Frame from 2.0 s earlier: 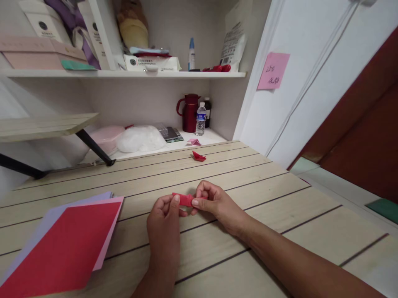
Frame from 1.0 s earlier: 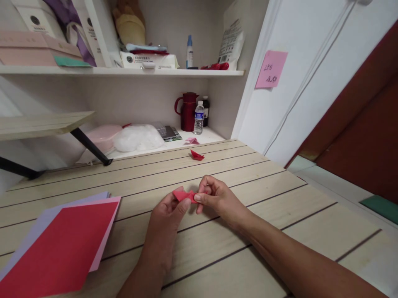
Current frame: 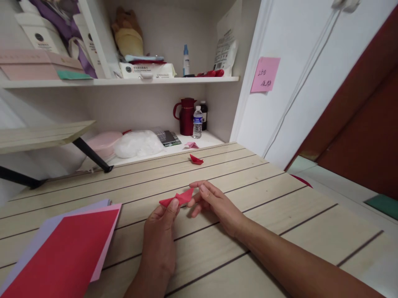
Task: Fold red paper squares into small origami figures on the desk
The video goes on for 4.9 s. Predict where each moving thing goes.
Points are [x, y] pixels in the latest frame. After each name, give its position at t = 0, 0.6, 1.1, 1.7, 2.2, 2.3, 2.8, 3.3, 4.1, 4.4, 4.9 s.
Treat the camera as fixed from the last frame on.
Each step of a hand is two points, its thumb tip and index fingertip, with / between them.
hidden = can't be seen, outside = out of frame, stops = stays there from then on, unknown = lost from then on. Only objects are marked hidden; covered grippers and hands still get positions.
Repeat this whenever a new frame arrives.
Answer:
red origami boat: [180, 199] [188, 203] [192, 201] [190, 207] [193, 204] [192, 203] [189, 203] stops
left hand: [180, 199]/[182, 200] [192, 204]/[182, 197] [184, 208]/[178, 196] [188, 210]/[184, 211] [187, 201]/[178, 197] [181, 196]/[166, 186] [192, 207]/[190, 213] [186, 203]/[185, 213] [188, 204]/[188, 210] stops
right hand: [199, 185]/[192, 188] [188, 209]/[194, 208] [195, 203]/[198, 205] [192, 208]/[195, 210] [192, 205]/[196, 207] [194, 202]/[197, 205] [190, 205]/[197, 208] [194, 202]/[199, 205] [195, 199]/[201, 203] [194, 196]/[202, 201] [188, 209]/[195, 203]

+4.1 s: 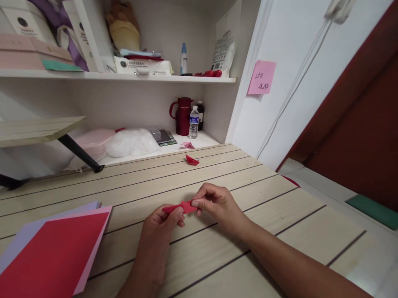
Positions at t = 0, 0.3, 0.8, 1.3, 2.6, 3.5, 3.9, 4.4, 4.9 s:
left hand: [184, 207]/[184, 213] [184, 206]/[184, 211] [184, 206]/[185, 212] [183, 206]/[184, 210] [181, 206]/[185, 205] [178, 203]/[177, 195] [182, 205]/[184, 199] [184, 206]/[179, 205] [178, 211]/[178, 225]
right hand: [191, 202]/[197, 206] [190, 198]/[198, 204] [184, 213]/[191, 206] [188, 199]/[192, 210] [193, 199]/[185, 208] [186, 213]/[180, 194] [191, 201]/[187, 206] [195, 201]/[193, 206] [193, 205]/[195, 211]

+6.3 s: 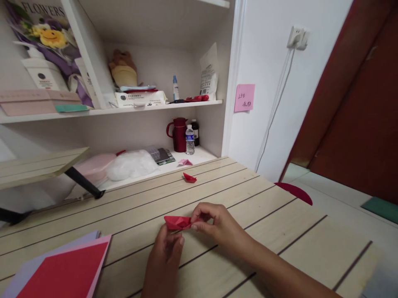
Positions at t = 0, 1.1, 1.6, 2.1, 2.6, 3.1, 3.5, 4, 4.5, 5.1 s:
red origami boat: [178, 223] [196, 243] [198, 242] [197, 239] [195, 242] [191, 240] [196, 242] [195, 243] [200, 245] [201, 244]
left hand: [183, 235]/[177, 225] [182, 232]/[180, 227] [178, 234]/[178, 226] [185, 250]/[191, 230] [183, 249]/[188, 250] [183, 250]/[190, 252] [184, 249]/[193, 250] [185, 249]/[193, 251] [191, 250]/[202, 244] [194, 252]/[206, 249]
right hand: [194, 226]/[194, 227] [195, 221]/[190, 226] [198, 238]/[196, 232] [199, 232]/[199, 238] [197, 234]/[192, 233] [196, 236]/[196, 238] [199, 235]/[201, 241] [199, 241]/[199, 243] [203, 237]/[203, 244] [200, 232]/[197, 236]

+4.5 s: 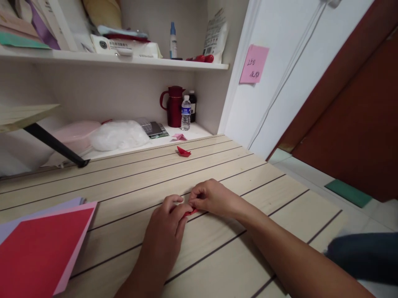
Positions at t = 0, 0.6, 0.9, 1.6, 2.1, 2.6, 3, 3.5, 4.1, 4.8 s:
red origami boat: [190, 211] [191, 210] [193, 205] [186, 205] [184, 207] [184, 209] [178, 208] [181, 205] [182, 207] [182, 202]
left hand: [181, 215]/[193, 210] [184, 217]/[196, 215] [182, 216]/[193, 213] [177, 210]/[186, 212] [182, 213]/[187, 215] [181, 214]/[187, 217] [169, 214]/[173, 208] [170, 214]/[173, 212] [170, 212]/[173, 215] [175, 213]/[183, 208]
right hand: [194, 204]/[193, 210] [191, 200]/[188, 203] [199, 212]/[191, 205] [196, 206]/[194, 206] [190, 210]/[188, 212] [189, 210]/[187, 215] [195, 207]/[188, 209] [195, 203]/[189, 205] [196, 204]/[192, 208] [191, 203]/[188, 204]

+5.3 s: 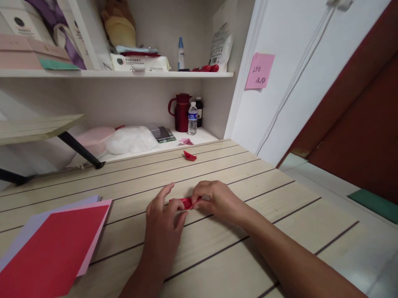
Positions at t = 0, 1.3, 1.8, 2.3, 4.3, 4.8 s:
red origami boat: [187, 203] [183, 207] [185, 206] [186, 206] [198, 149] [196, 149]
left hand: [179, 211]/[182, 212] [185, 211]/[189, 213] [160, 201]/[163, 201] [163, 200]/[167, 204] unknown
right hand: [195, 205]/[194, 206] [193, 205]/[192, 208] [198, 207]/[187, 203] [202, 206]/[191, 198] [202, 152]/[204, 150] [201, 151]/[199, 149]

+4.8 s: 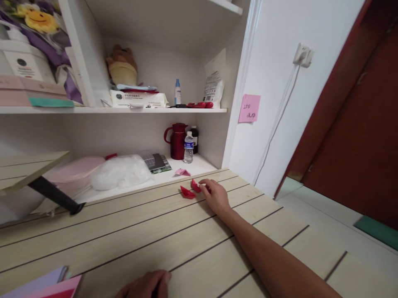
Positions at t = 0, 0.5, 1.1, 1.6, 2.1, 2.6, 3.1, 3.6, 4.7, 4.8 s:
red origami boat: [187, 194] [180, 203] [172, 251] [169, 277] [170, 277] [177, 246] [178, 262] [182, 266] stops
right hand: [201, 188]/[199, 184] [191, 210]/[188, 211] [189, 257]/[184, 255] [184, 274]/[181, 276] [185, 269]/[183, 272] [192, 250]/[189, 252] [194, 259]/[191, 265] [194, 262]/[192, 268] [195, 262]/[193, 263] [193, 262]/[194, 266]

